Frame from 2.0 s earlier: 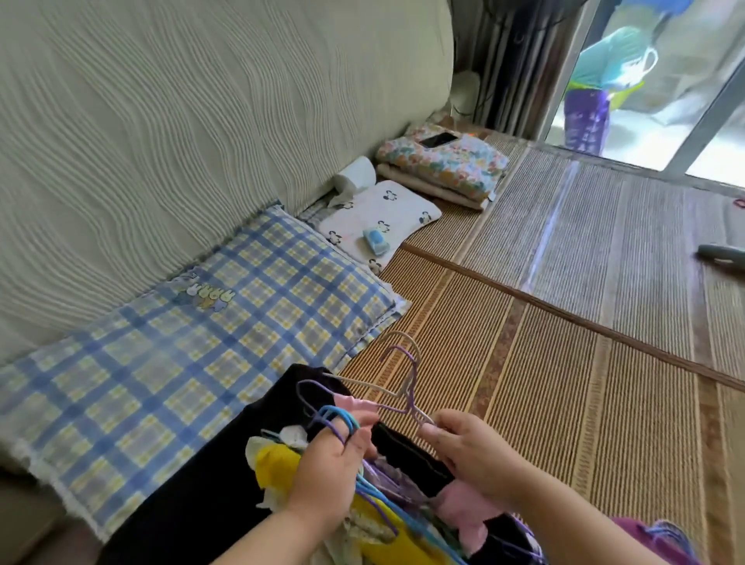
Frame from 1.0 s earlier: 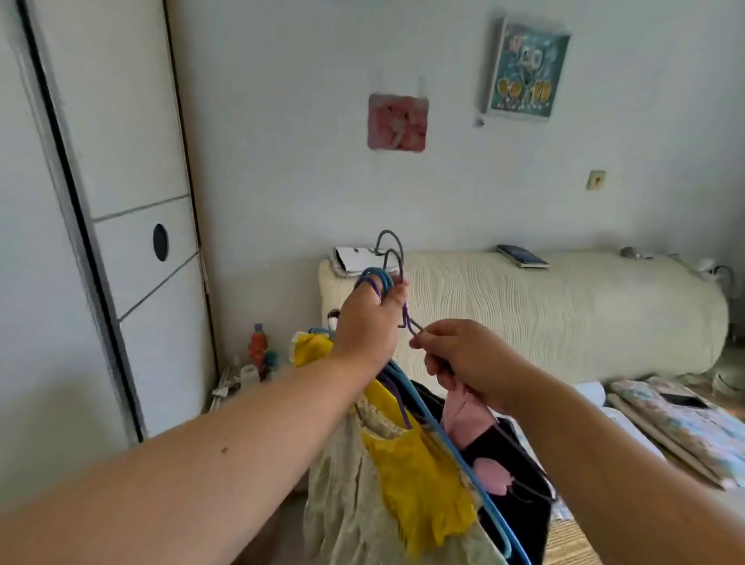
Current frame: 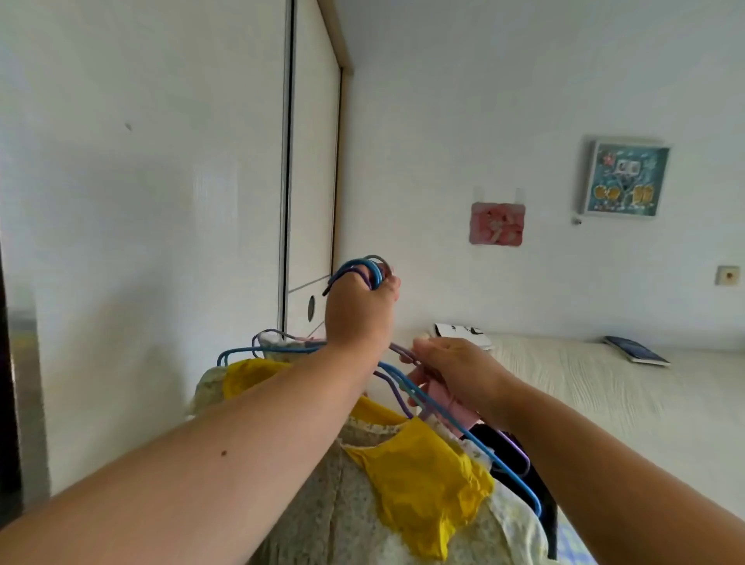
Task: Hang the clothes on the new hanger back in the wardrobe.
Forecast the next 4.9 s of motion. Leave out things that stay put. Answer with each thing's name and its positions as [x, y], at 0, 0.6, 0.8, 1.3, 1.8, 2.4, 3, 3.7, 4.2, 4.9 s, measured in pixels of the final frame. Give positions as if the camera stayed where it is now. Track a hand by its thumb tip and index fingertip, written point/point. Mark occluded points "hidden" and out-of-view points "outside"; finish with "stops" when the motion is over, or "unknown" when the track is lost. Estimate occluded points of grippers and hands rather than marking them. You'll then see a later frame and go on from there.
bunch of hangered clothes with yellow-collared floral dress: [396, 489] outside outside outside outside outside outside hidden hidden hidden
left hand: [393, 268]/[389, 278] [191, 167]/[206, 162] outside outside outside outside outside [154, 411]/[172, 316] outside outside
right hand: [408, 339]/[399, 361] [315, 419]/[252, 328] [147, 388]/[35, 249] outside outside outside outside [176, 457]/[185, 345] outside outside

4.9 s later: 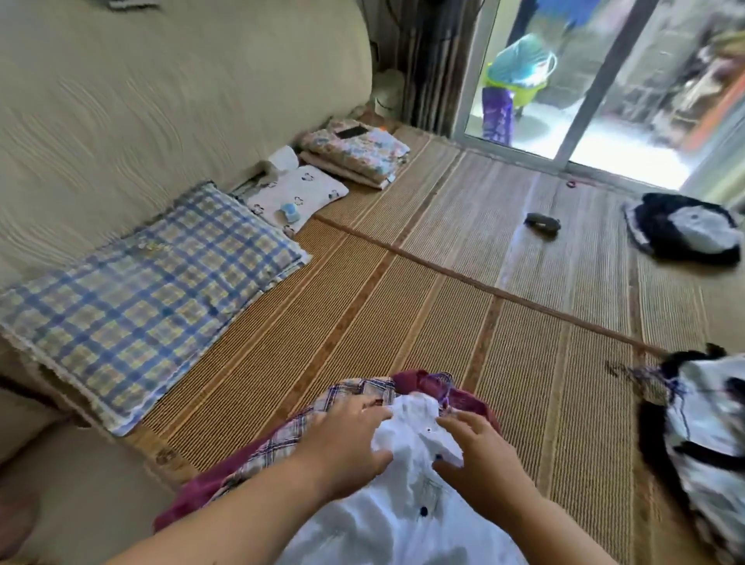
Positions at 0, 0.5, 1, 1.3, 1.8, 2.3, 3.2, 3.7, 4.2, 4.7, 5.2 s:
bunch of hangered white, plaid and pink shirts: [390, 501] [390, 501] [390, 501] [400, 497] [398, 455] [341, 472] hidden hidden hidden hidden hidden
left hand: [393, 447]/[392, 405] [410, 443]/[410, 415] [410, 449]/[408, 430] [414, 451]/[414, 427] [454, 366]/[444, 355] [210, 312]/[247, 312] unknown
right hand: [429, 459]/[432, 409] [465, 441]/[473, 417] [442, 427]/[460, 409] [451, 435]/[452, 434] [447, 418]/[450, 416] [254, 455]/[298, 431] unknown

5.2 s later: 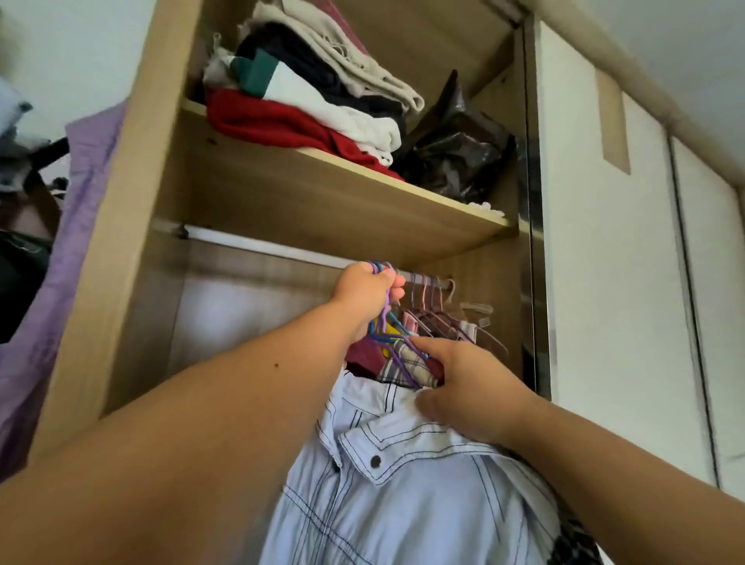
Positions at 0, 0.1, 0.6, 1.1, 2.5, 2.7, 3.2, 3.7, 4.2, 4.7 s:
bunch of hangered white, plaid and pink shirts: [402, 489] [390, 441] [360, 361] [338, 361] [331, 444] stops
left hand: [388, 270]/[401, 277] [382, 264]/[391, 269] [354, 257]/[342, 252] [333, 273]/[339, 242] [577, 516]/[557, 423] outside unknown
right hand: [421, 396]/[392, 342] [408, 364]/[388, 311] [371, 305]/[355, 284] [350, 313]/[339, 307] [571, 519]/[565, 425] outside unknown

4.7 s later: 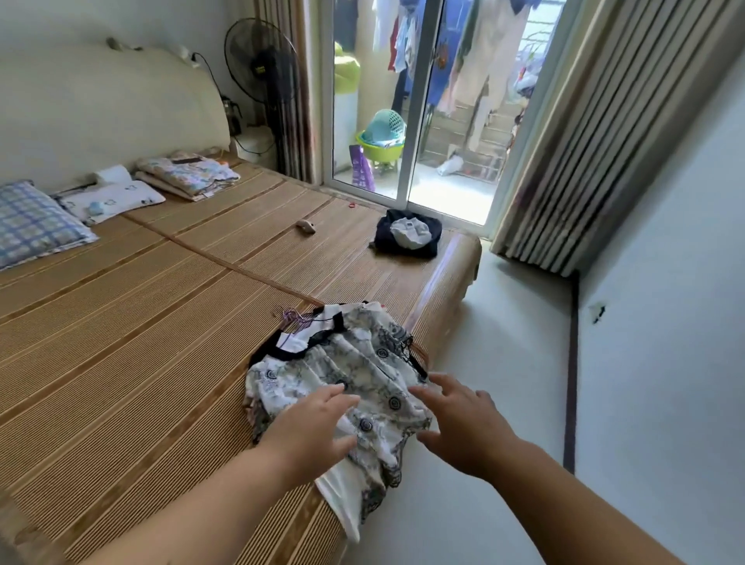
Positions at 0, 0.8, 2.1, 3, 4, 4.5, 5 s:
bunch of hangered clothes with black-and-white patterned top: [343, 384] [343, 384] [322, 372] [336, 254] [384, 124] [367, 229] outside
left hand: [359, 432]/[363, 387] [331, 271]/[320, 261] [306, 334]/[288, 324] [308, 201]/[319, 210] [317, 34]/[333, 37] [282, 61]/[292, 59] unknown
right hand: [414, 426]/[404, 377] [362, 257]/[346, 250] [321, 322]/[320, 316] [332, 227]/[321, 221] [343, 90]/[350, 109] [292, 150]/[311, 176] outside

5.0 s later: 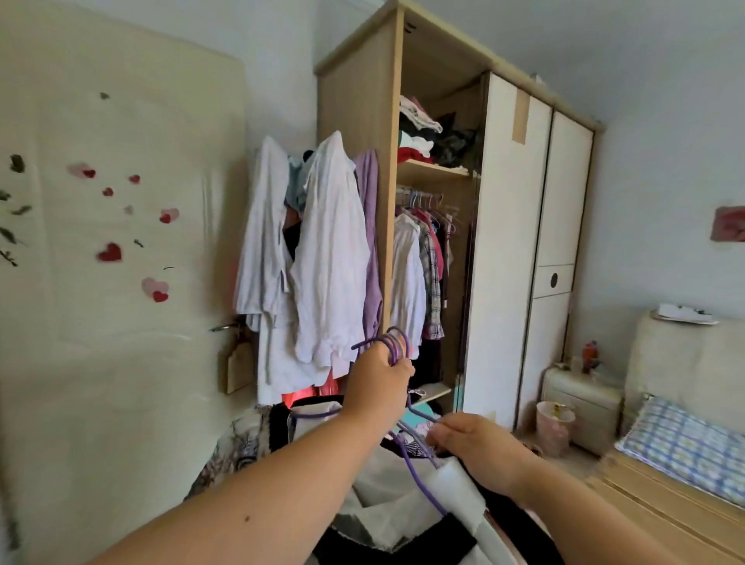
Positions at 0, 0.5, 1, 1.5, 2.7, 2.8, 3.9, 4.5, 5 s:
bunch of hangered clothes with black-and-white patterned top: [390, 524] [370, 413] [405, 366] [420, 331] [432, 241] [430, 237] [400, 220] [395, 225] [396, 227]
left hand: [411, 359]/[413, 363] [386, 303]/[388, 304] [417, 291]/[419, 286] [434, 263]/[435, 263] [418, 204]/[418, 204] [415, 201]/[415, 201] [376, 193]/[373, 186] [370, 206]/[363, 195] [364, 202]/[358, 197]
right hand: [432, 427]/[431, 454] [386, 381]/[381, 331] [422, 335]/[415, 304] [436, 300]/[440, 277] [421, 230]/[421, 220] [419, 226]/[418, 216] [381, 207]/[378, 202] [378, 206]/[377, 208] [387, 205]/[383, 200]

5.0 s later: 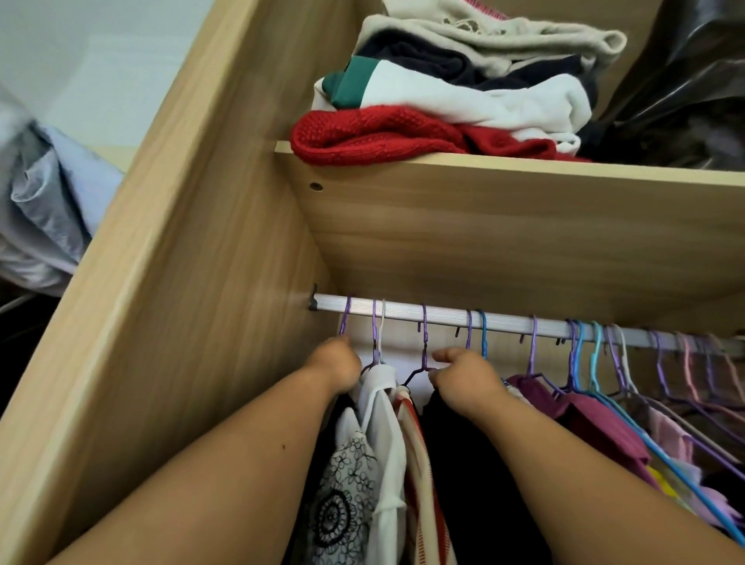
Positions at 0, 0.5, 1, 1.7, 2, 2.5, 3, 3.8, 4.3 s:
bunch of hangered clothes with black-and-white patterned top: [390, 489] outside outside outside outside outside outside hidden hidden
white sliding wardrobe door: hidden hidden hidden hidden hidden hidden hidden outside [713, 337]
left hand: [346, 355]/[345, 342] [454, 342]/[418, 283] outside outside outside outside outside/[671, 506] outside outside
right hand: [435, 367]/[433, 350] [452, 353]/[471, 281] outside outside outside outside outside/[707, 436] outside/[346, 471] outside/[251, 459]

